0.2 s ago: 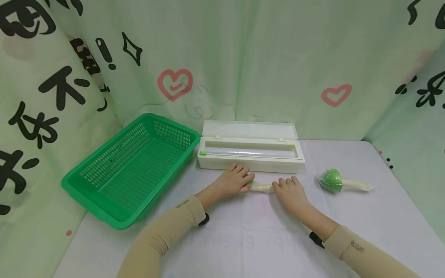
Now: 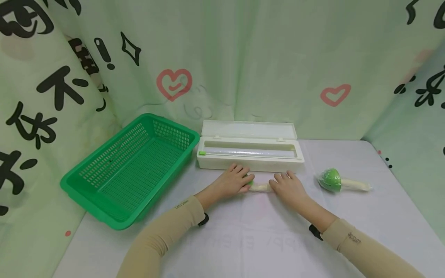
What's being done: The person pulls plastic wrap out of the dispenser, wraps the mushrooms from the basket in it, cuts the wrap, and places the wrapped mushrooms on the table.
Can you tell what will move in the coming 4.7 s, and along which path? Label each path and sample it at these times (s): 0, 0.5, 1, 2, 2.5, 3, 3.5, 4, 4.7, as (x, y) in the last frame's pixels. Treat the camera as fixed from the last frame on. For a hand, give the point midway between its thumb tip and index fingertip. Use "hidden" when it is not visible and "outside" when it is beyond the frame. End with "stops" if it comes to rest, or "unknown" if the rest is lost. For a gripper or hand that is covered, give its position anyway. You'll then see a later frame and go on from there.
plastic-wrapped green-capped mushroom: (258, 188) (257, 187) (254, 184) (250, 180) (248, 178) (248, 180) (249, 177) (291, 183) (350, 202)
left hand: (257, 181) (256, 180) (253, 174) (247, 173) (242, 172) (241, 174) (243, 171) (279, 184) (337, 202)
right hand: (279, 185) (274, 185) (258, 183) (255, 178) (262, 173) (267, 175) (271, 176) (309, 178) (367, 201)

